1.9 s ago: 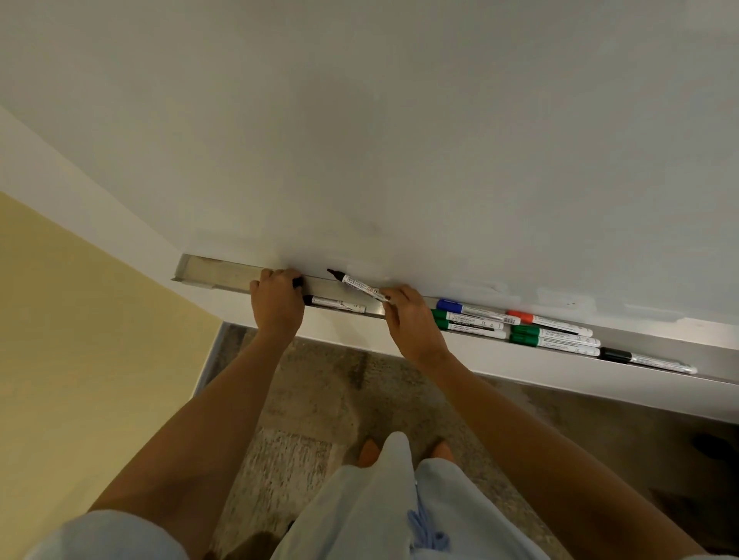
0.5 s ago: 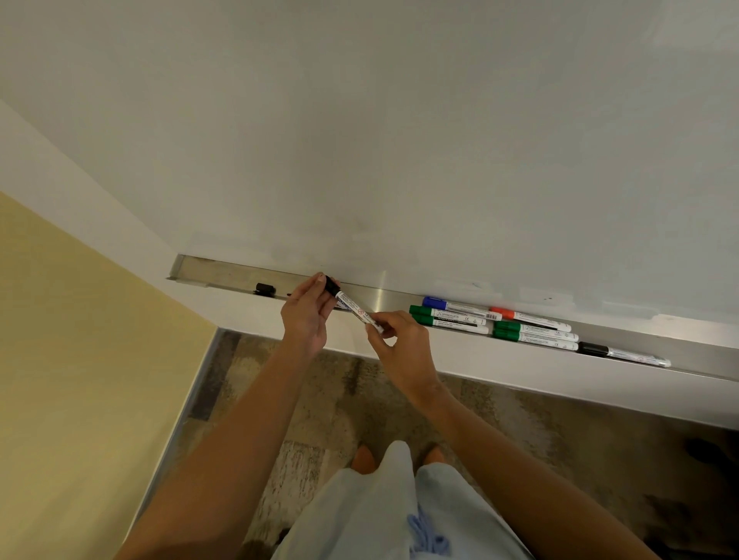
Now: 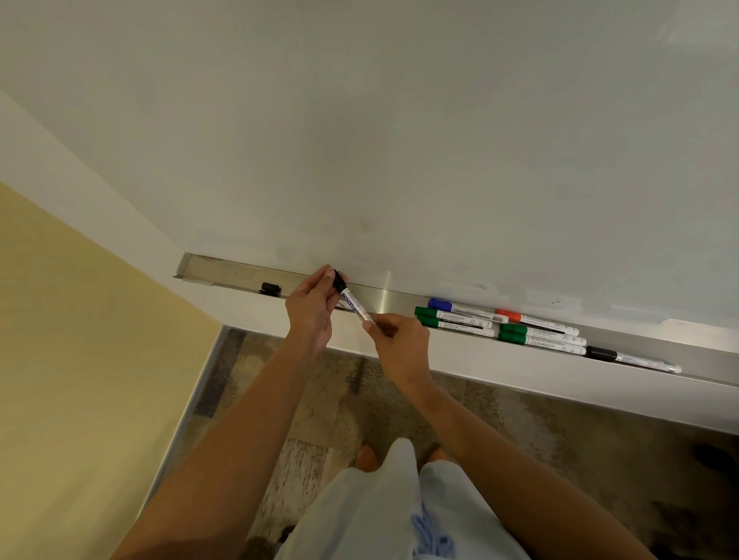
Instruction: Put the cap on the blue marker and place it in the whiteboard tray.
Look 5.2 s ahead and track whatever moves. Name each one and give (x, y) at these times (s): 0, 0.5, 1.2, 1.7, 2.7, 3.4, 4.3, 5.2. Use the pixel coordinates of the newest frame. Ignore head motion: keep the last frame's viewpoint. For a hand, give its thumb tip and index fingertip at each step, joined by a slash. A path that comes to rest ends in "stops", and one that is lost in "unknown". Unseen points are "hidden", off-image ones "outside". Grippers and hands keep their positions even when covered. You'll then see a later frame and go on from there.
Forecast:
black whiteboard marker: (356, 305) (351, 300) (354, 293) (356, 300) (356, 300) (356, 300) (356, 300) (340, 293)
black marker cap: (338, 282) (348, 275) (340, 289) (340, 289) (338, 290) hidden hidden (323, 290)
black whiteboard marker: (343, 305) (343, 305) (343, 305) (318, 299) (341, 303) (352, 306) (330, 297) (336, 304)
black marker cap: (270, 289) (270, 289) (267, 288) (269, 288) (305, 279) (332, 290) (307, 291) (309, 299)
left hand: (333, 276)/(334, 269) (344, 271)/(346, 262) (274, 293)/(269, 283) (272, 302)/(270, 280) (304, 282)/(303, 274) (322, 286)/(325, 281) (307, 281)/(302, 282) (298, 285)/(300, 285)
right hand: (369, 322)/(370, 315) (363, 324)/(361, 324) (382, 307)/(383, 295) (325, 304)/(323, 291) (340, 307)/(341, 300) (350, 308)/(351, 299) (330, 302)/(330, 289) (357, 296)/(355, 295)

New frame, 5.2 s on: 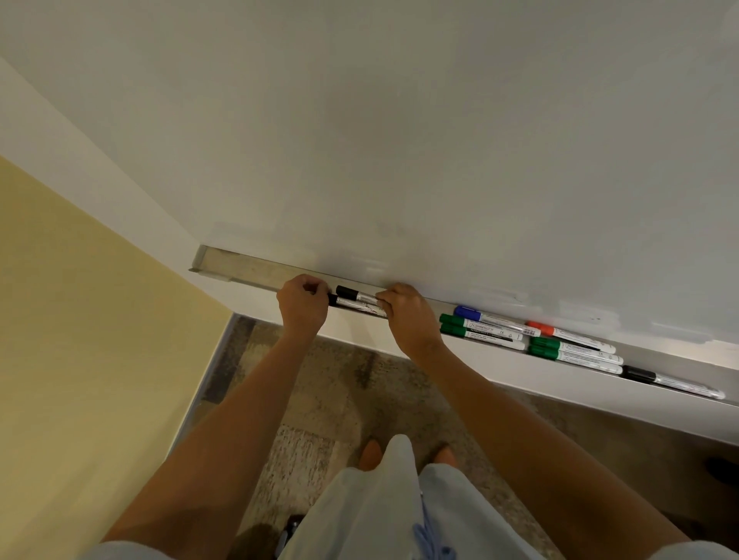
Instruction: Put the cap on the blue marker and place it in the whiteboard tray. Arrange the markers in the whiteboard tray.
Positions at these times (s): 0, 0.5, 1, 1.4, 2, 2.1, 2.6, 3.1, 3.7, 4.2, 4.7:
black marker cap: (346, 292) (331, 291) stops
pair of green-capped markers: (482, 330) (482, 330) (482, 330) (484, 333) (446, 323) (442, 322) (433, 320) stops
blue-capped marker: (497, 321) (497, 321) (497, 321) (497, 321) (497, 321) (497, 321) (497, 321) (497, 321) (516, 328) (516, 338) (508, 341)
left hand: (320, 285)/(321, 285) (313, 283)/(317, 286) (320, 285)/(320, 285) (320, 287)/(323, 288) (314, 292)/(321, 289) (314, 292)/(321, 289) (314, 292)/(320, 289) (313, 291)/(320, 291) (364, 290)/(359, 277) (392, 301)/(392, 288) (428, 320)/(430, 307)
right hand: (381, 300)/(379, 299) (367, 300)/(362, 296) (450, 316)/(447, 309) (472, 328)/(468, 318) (436, 315)/(432, 311) (431, 315)/(428, 309) (410, 319)/(417, 308) (415, 313)/(420, 308) (519, 334)/(515, 324) (518, 344)/(514, 339) (515, 340)/(507, 336)

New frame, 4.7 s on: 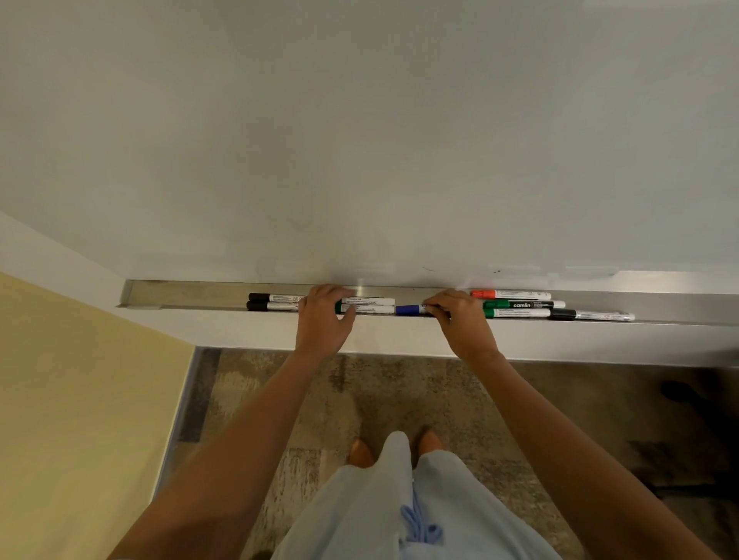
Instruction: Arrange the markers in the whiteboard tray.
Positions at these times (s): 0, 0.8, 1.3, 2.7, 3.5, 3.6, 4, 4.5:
green-capped marker: (524, 304) (524, 304) (492, 302) (435, 303) stops
green-capped marker: (513, 313) (531, 315) (539, 314) (530, 313) (511, 314) stops
left hand: (353, 305)/(355, 293) (422, 315)/(426, 300) (404, 302)/(415, 295) (397, 301)/(404, 294) (409, 301)/(413, 295) stops
right hand: (434, 306)/(428, 304) (523, 319)/(524, 311) (482, 301)/(483, 297) (527, 317)/(527, 314) (513, 317)/(512, 306) (510, 317)/(509, 306) (591, 318)/(589, 309) (587, 321)/(582, 311)

